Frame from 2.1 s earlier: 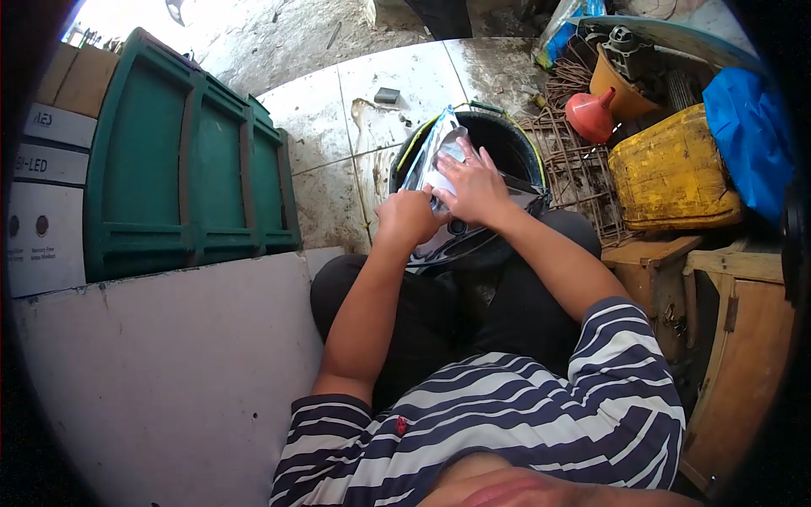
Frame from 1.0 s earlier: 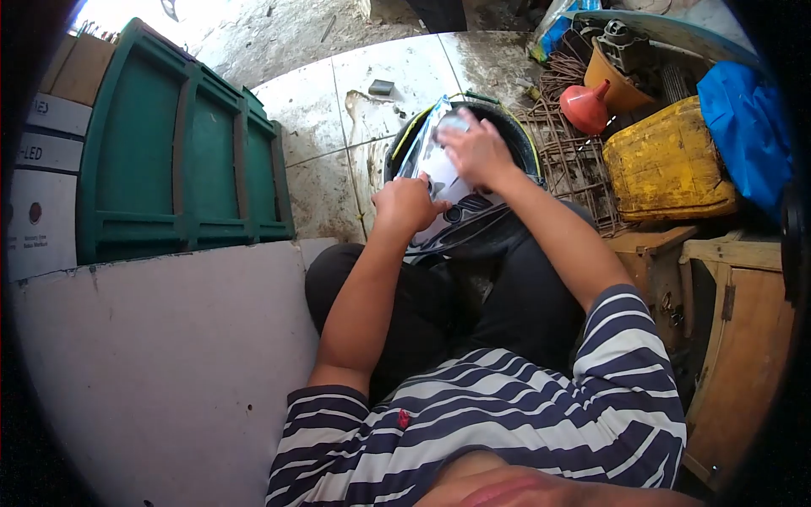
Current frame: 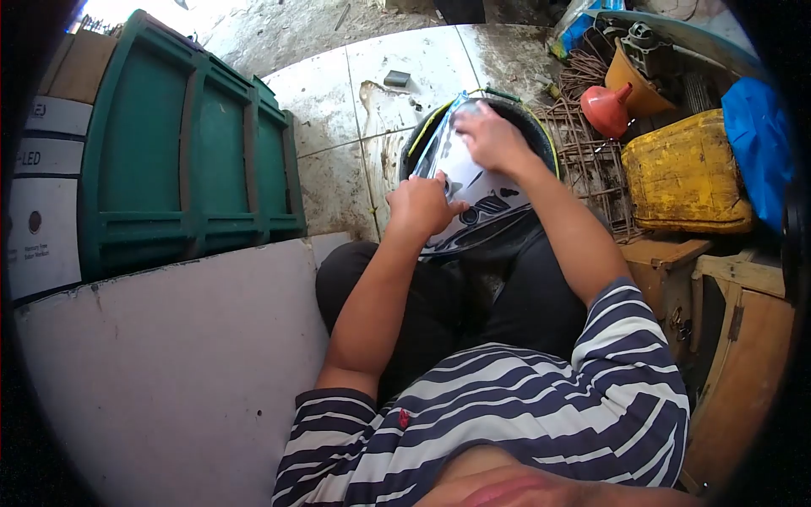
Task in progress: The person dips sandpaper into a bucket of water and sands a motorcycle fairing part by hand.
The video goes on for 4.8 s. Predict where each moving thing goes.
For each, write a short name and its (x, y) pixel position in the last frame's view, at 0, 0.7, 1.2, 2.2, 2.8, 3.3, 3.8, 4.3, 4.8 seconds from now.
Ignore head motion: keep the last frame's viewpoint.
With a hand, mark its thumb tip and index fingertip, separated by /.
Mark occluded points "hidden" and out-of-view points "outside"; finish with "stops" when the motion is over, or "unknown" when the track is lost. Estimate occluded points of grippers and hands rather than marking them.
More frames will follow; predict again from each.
small grey piece of sandpaper: (466, 110) (452, 120) (456, 118) hidden hidden hidden hidden hidden hidden
right hand: (465, 138)/(458, 126) (442, 153)/(444, 143) (441, 147)/(445, 140) (434, 159)/(442, 140) (437, 155)/(441, 134) (440, 145)/(443, 130) (438, 153)/(440, 146) (440, 156)/(438, 152) (439, 158)/(436, 158)

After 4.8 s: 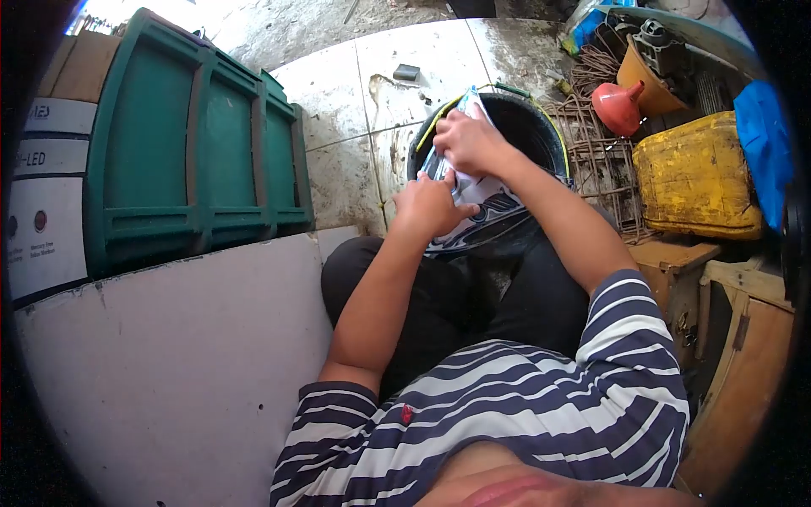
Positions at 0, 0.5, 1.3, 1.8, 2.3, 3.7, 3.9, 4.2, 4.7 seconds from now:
small grey piece of sandpaper: hidden (466, 96) (464, 96) (464, 97) (463, 99) (463, 104) (452, 120) (465, 108) hidden
right hand: (447, 153)/(444, 154) (459, 132)/(455, 134) (468, 122)/(458, 124) (461, 141)/(450, 140) (463, 130)/(455, 125) (463, 125)/(464, 108) (459, 133)/(463, 114) (460, 128)/(463, 110) (453, 142)/(452, 138)

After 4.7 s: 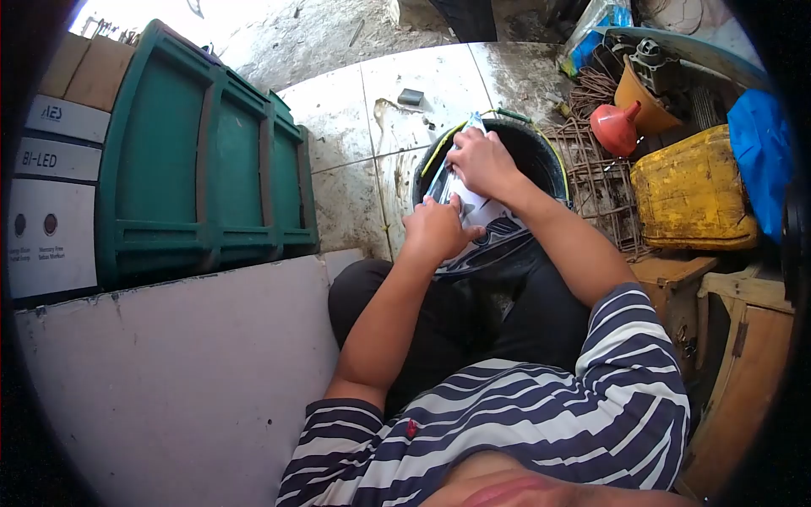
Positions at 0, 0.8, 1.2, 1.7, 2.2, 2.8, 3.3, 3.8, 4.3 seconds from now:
right hand: (457, 168)/(456, 164) (462, 159)/(457, 152) (461, 158)/(454, 152) (460, 159)/(451, 154) (463, 142)/(460, 138) (461, 158)/(455, 155) (466, 155)/(456, 151) (462, 154)/(455, 150) (457, 177)/(446, 171)

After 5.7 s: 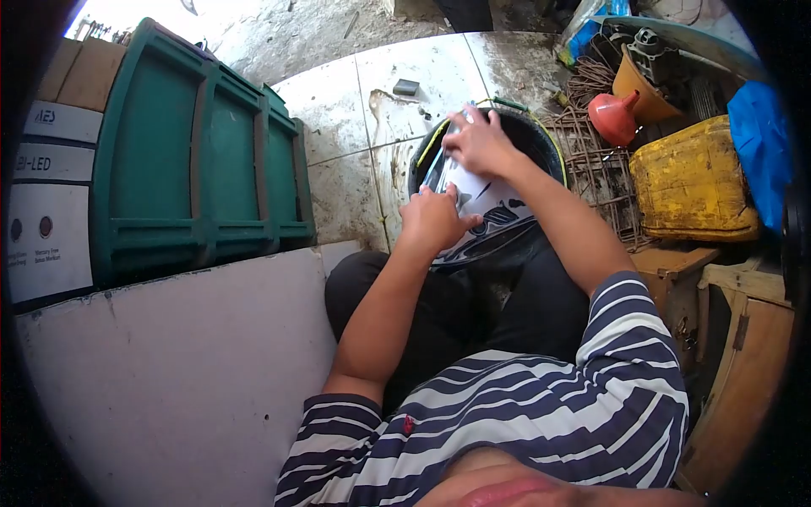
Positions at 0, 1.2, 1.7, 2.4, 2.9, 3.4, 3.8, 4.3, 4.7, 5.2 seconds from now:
right hand: (452, 155)/(449, 149) (457, 153)/(451, 149) (457, 141)/(455, 137) (451, 165)/(445, 159) (458, 145)/(449, 141) (456, 145)/(450, 141) (455, 143)/(453, 140) (460, 134)/(457, 131) (455, 146)/(451, 142) (460, 133)/(457, 128)

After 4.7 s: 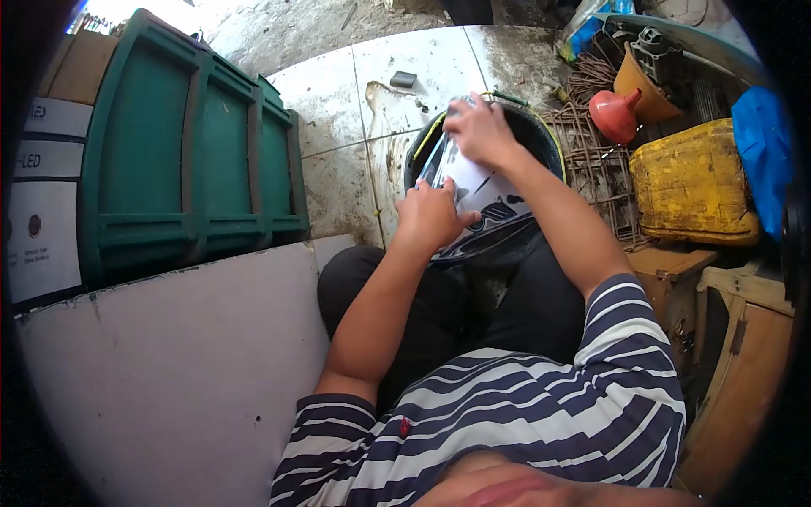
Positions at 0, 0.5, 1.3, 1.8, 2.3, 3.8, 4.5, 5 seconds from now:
small grey piece of sandpaper: (456, 106) (460, 100) (449, 119) (458, 108) (445, 123) (448, 116) (461, 105) (470, 98)
right hand: (453, 139)/(448, 135) (459, 126)/(456, 121) (448, 154)/(445, 145) (456, 143)/(450, 137) (446, 155)/(442, 150) (453, 141)/(448, 141) (458, 138)/(461, 126) (462, 127)/(461, 122)

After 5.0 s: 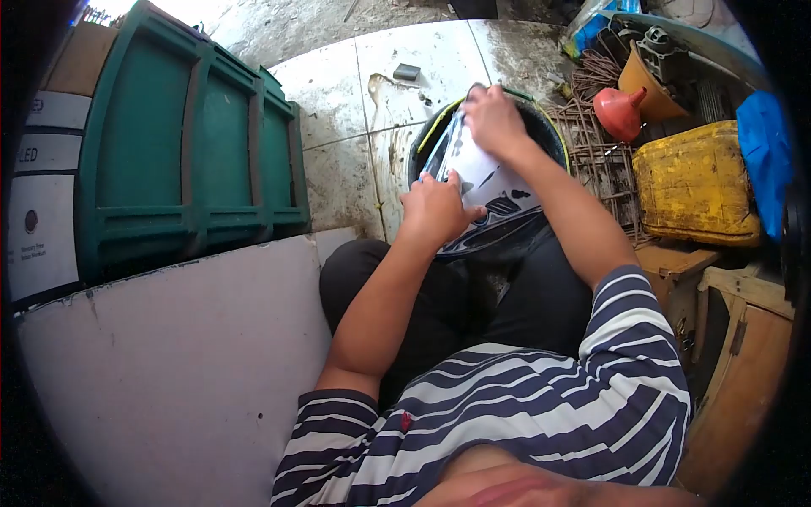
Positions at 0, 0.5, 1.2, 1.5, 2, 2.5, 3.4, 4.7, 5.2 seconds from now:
right hand: (467, 120)/(466, 115) (468, 117)/(467, 105) (467, 130)/(463, 114) (470, 129)/(465, 112) (461, 133)/(469, 101) (456, 133)/(467, 102) (468, 118)/(470, 91) (453, 130)/(474, 90) (450, 124)/(473, 83)

